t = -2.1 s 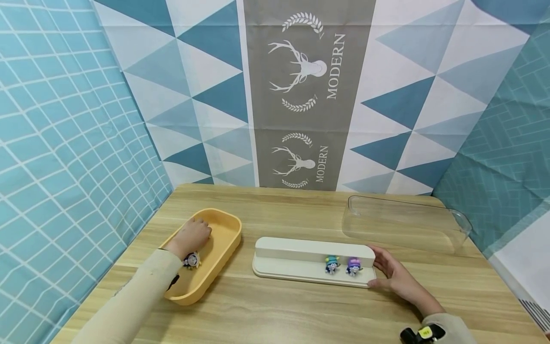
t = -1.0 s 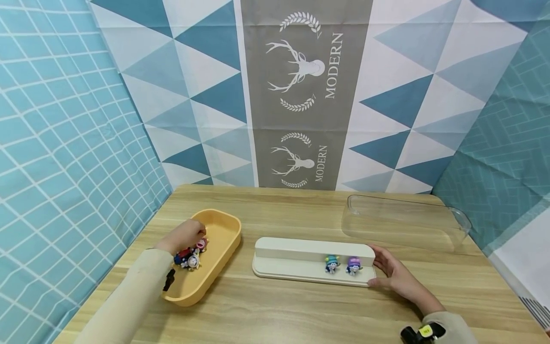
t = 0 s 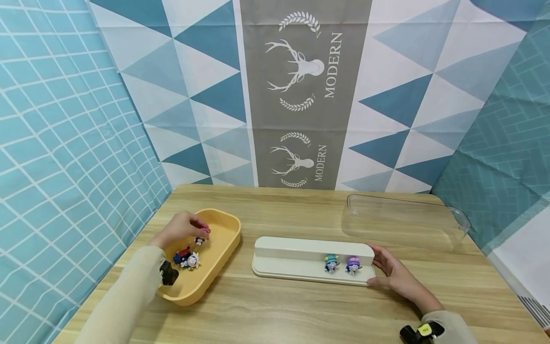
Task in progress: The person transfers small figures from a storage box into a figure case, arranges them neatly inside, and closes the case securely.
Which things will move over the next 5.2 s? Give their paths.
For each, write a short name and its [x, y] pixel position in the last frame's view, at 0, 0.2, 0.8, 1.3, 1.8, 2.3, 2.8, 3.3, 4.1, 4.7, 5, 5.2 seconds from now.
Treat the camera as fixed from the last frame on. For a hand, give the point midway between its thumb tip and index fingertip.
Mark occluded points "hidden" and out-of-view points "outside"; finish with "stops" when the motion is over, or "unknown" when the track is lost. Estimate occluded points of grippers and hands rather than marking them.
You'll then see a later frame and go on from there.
small figure with pink hat: [203, 235] [205, 232] [212, 220] [227, 218] [250, 226] [269, 235] [282, 244] [297, 251] [309, 259] stops
left hand: [202, 234] [203, 230] [209, 218] [224, 216] [247, 225] [267, 235] [282, 243] [296, 251] [308, 261] [312, 268] stops

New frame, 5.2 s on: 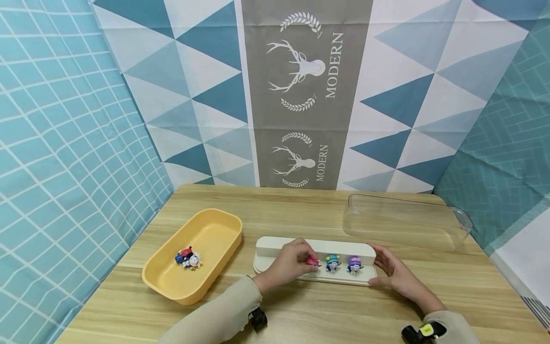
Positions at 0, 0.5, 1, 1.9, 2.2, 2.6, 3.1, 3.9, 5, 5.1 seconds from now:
left hand: [313, 269] [314, 269] [313, 265] [307, 262] [302, 261] [296, 262] [282, 257] [252, 245] [214, 242] [213, 245]

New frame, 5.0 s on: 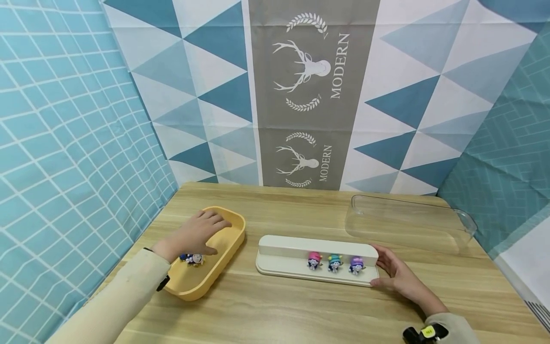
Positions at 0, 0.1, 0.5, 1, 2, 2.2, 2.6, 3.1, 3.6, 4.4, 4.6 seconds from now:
small figure with white hat: [196, 259] [196, 259] [196, 259] [196, 259] [197, 260] [199, 255] [204, 250] [209, 238] [211, 230] [221, 228] [225, 229]
left hand: [218, 240] [216, 242] [205, 250] [195, 259] [189, 262] [192, 259] [195, 253] [199, 239] [201, 231] [211, 228] [215, 228]

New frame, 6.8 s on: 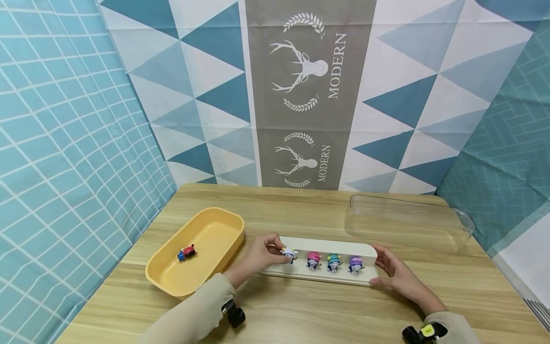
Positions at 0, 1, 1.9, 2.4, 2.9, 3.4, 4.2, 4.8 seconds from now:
left hand: [281, 259] [288, 266] [288, 264] [288, 261] [287, 261] [285, 260] [262, 248] [237, 235]

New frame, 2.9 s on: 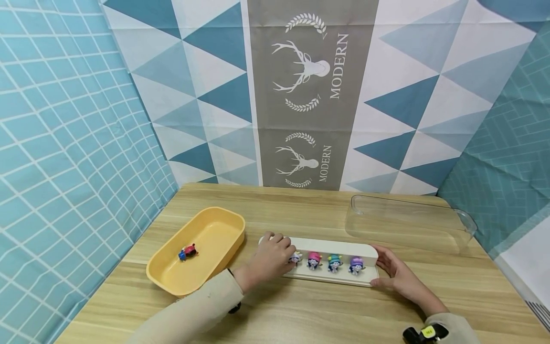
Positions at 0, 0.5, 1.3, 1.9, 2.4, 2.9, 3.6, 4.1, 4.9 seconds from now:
left hand: [288, 261] [285, 260] [263, 248] [238, 235] [211, 231] [192, 245] [188, 250] [188, 249] [187, 245]

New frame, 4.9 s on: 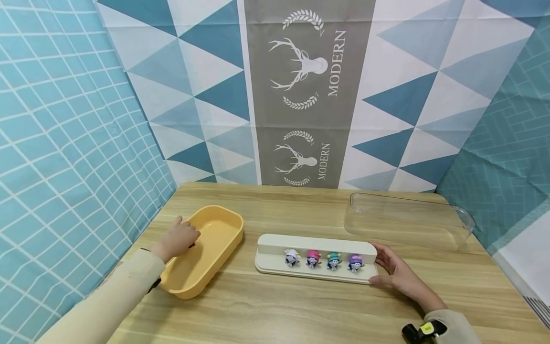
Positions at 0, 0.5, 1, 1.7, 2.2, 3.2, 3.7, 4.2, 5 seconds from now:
small figure with red hat and black hair: hidden [199, 230] [208, 218] [223, 218] [241, 227] [263, 241] [271, 255] stops
left hand: [186, 245] [196, 232] [207, 218] [222, 216] [238, 225] [261, 241] [269, 255] stops

